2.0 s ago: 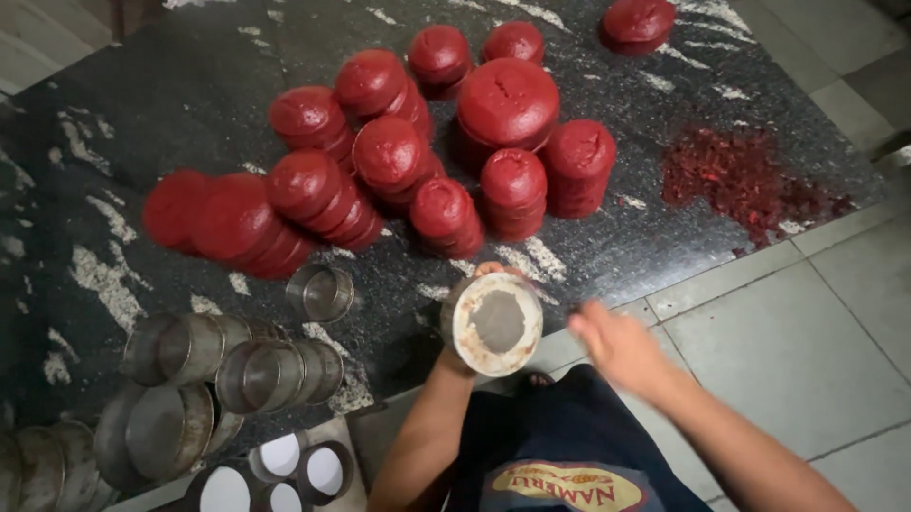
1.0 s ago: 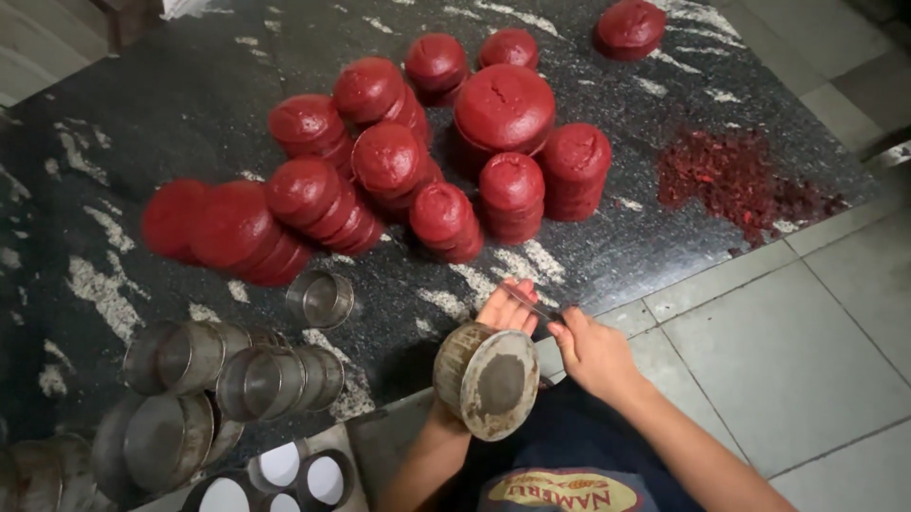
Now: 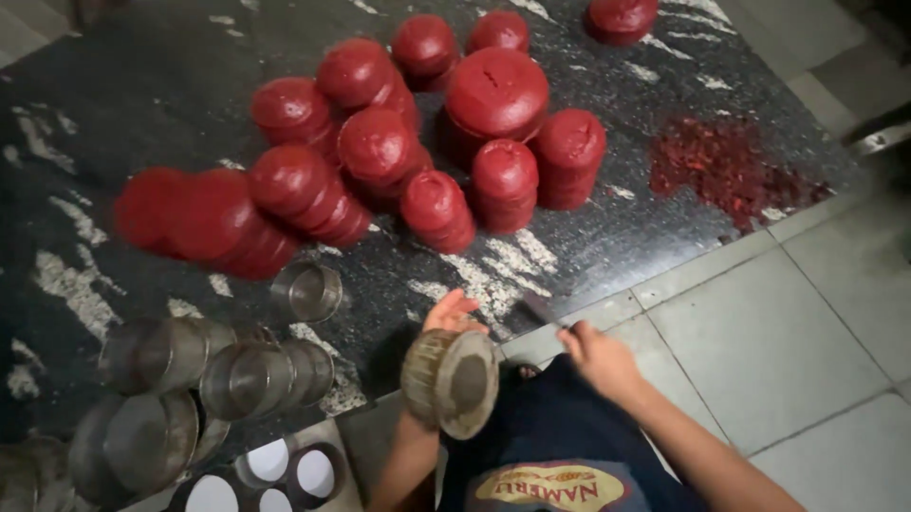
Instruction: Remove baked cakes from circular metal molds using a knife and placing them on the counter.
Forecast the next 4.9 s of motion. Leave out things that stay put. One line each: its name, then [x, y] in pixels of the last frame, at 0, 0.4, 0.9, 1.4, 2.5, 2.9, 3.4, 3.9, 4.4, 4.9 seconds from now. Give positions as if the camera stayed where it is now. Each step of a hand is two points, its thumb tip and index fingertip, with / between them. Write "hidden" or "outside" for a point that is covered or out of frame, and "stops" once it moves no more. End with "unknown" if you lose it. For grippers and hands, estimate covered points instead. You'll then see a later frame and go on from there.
small round metal mold: [451, 381] [435, 377] [441, 372] [452, 362] [505, 375] [412, 341] [284, 290] stops
black-handled knife: [552, 320] [631, 276] [708, 268] [725, 310] [555, 326] [537, 325] [532, 327] [534, 331] [490, 353] [580, 272]
left hand: [459, 327]/[455, 290] [429, 333]/[436, 307] [430, 331]/[443, 307] [444, 323]/[461, 302] [524, 346]/[537, 340] [373, 333]/[376, 312] [290, 305]/[263, 313] [340, 320]/[329, 312] [274, 398]/[268, 401] [378, 368]/[382, 330]
right hand: [561, 334]/[576, 335] [636, 289]/[652, 294] [716, 261]/[698, 287] [703, 313]/[709, 321] [567, 334]/[570, 331] [544, 333]/[543, 344] [536, 336]/[540, 344] [534, 347]/[535, 336] [497, 367]/[485, 334] [572, 300]/[590, 267]

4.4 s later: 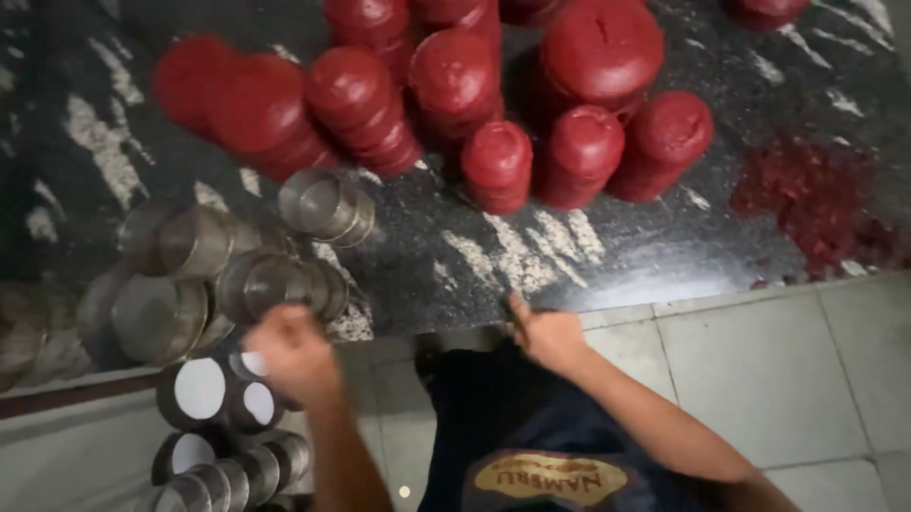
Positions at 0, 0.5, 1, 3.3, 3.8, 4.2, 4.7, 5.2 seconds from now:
small round metal mold: [263, 289] [263, 289] [263, 289] [271, 302] [356, 294] [422, 287] [503, 278] [562, 265]
black-handled knife: [514, 316] [636, 256] [548, 314] [601, 306] [820, 269] [820, 281] [751, 351] [590, 280]
left hand: [294, 313]/[287, 314] [409, 309]/[416, 269] [515, 358]/[543, 268] [294, 287]/[275, 285] unknown
right hand: [518, 331]/[513, 295] [619, 284]/[648, 253] [559, 327]/[572, 319] [605, 324]/[620, 320] [819, 285]/[831, 282] [831, 284]/[801, 296] [751, 351]/[729, 360] [588, 289]/[599, 287]

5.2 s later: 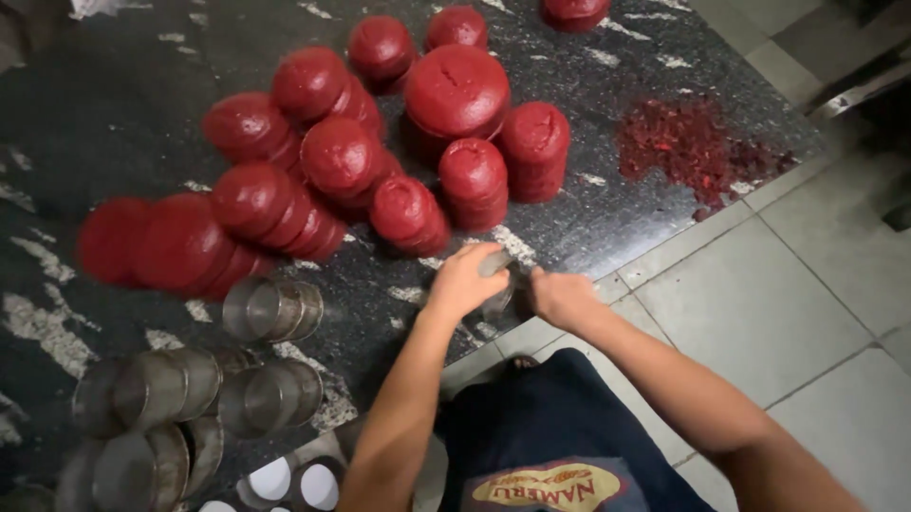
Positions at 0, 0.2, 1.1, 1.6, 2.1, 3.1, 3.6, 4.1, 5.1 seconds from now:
small round metal mold: [498, 279] [492, 278] [489, 282] [486, 276] [480, 279] [470, 285] stops
black-handled knife: [525, 284] [526, 309] [521, 290] [510, 288] [515, 310] [509, 286] [512, 314] [507, 312] [498, 330]
left hand: [502, 270]/[494, 242] [502, 270]/[498, 245] [496, 274]/[493, 250] [496, 277]/[491, 252] [488, 276]/[485, 249] [479, 286]/[473, 256] [475, 295]/[454, 266] [474, 291]/[458, 267] [472, 286]/[455, 263]
right hand: [526, 292]/[536, 288] [516, 312]/[521, 320] [506, 295]/[517, 314] [505, 308]/[520, 320] [486, 301]/[498, 310] [499, 297]/[513, 295] [488, 304]/[503, 321] [484, 309]/[498, 321] [473, 315]/[486, 328]

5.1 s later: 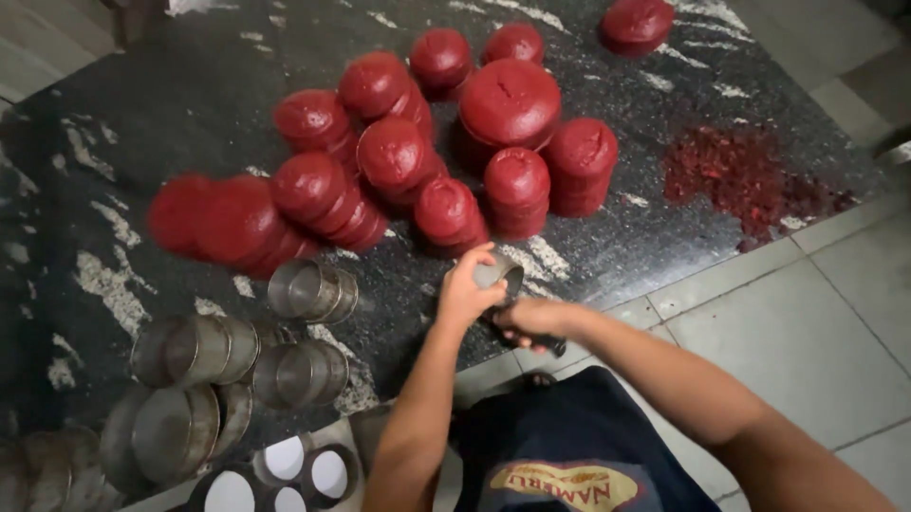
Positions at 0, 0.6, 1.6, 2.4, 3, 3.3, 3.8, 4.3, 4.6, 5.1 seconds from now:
small round metal mold: [498, 282] [496, 280] [489, 281] [490, 280] [483, 284] [479, 287] [486, 288] [483, 288] [479, 284] [470, 297]
black-handled knife: [524, 331] [534, 328] [523, 326] [524, 325] [526, 321] [515, 325] [517, 332] [516, 327] [504, 320] [503, 307]
left hand: [502, 284]/[488, 261] [503, 293]/[488, 262] [502, 279]/[480, 264] [501, 277]/[480, 262] [488, 290]/[469, 262] [485, 281]/[468, 264] [495, 290]/[479, 267] [492, 291]/[476, 270] [487, 289]/[470, 268] [478, 300]/[456, 273]

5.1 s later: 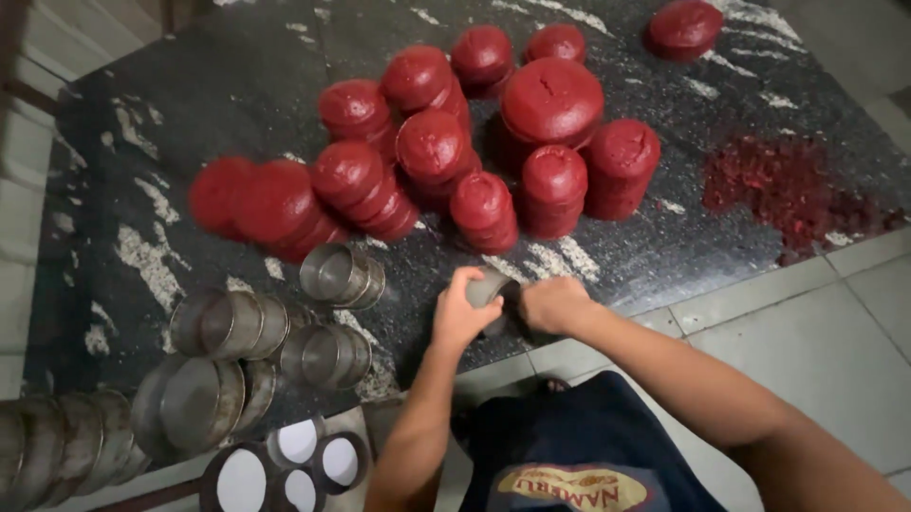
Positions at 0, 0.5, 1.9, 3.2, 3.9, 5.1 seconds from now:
black-handled knife: [522, 304] [523, 334] [525, 330] [526, 307] [527, 332] [514, 332]
left hand: [500, 295]/[479, 267] [506, 288]/[489, 268] [515, 279]/[496, 259] [506, 279]/[490, 256] [507, 286]/[495, 264] [499, 290]/[481, 267]
right hand: [521, 315]/[532, 318] [499, 317]/[514, 328] [513, 315]/[519, 328] [518, 312]/[532, 320] [520, 324]/[534, 333] [511, 323]/[520, 325]

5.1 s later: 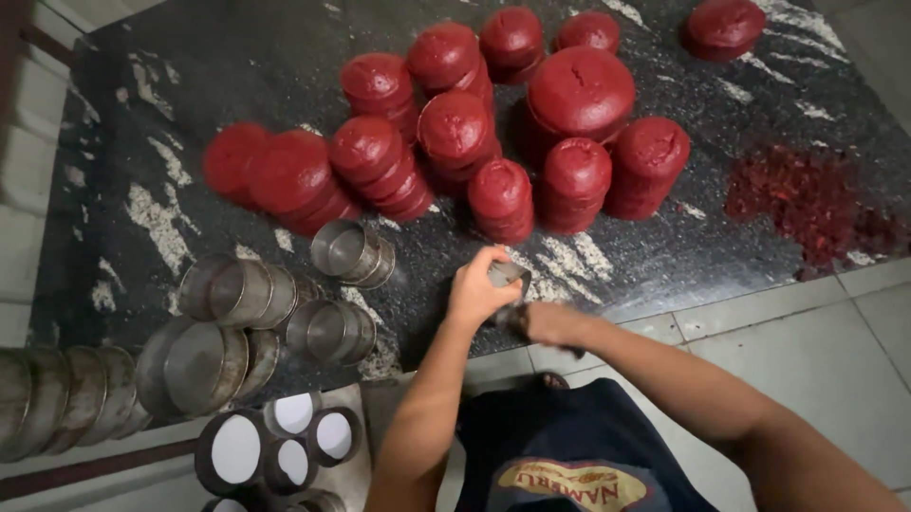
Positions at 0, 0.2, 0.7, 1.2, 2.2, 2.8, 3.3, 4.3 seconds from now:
small round metal mold: [507, 283] [508, 285] [503, 281] [505, 281] [502, 278] [500, 285] [498, 284] [478, 273]
black-handled knife: [528, 327] [535, 299] [523, 304] [523, 327] [531, 320] [533, 326] [532, 330] [496, 305]
left hand: [519, 284]/[503, 259] [518, 283]/[502, 258] [508, 295]/[492, 263] [511, 283]/[495, 260] [507, 291]/[491, 260] [505, 298]/[487, 266] [503, 297]/[486, 261] [482, 267]/[463, 255]
right hand: [526, 318]/[534, 321] [524, 321]/[536, 309] [515, 310]/[532, 319] [516, 308]/[526, 313] [511, 316]/[528, 329] [512, 317]/[523, 330] [509, 317]/[525, 330] [505, 332]/[494, 294]

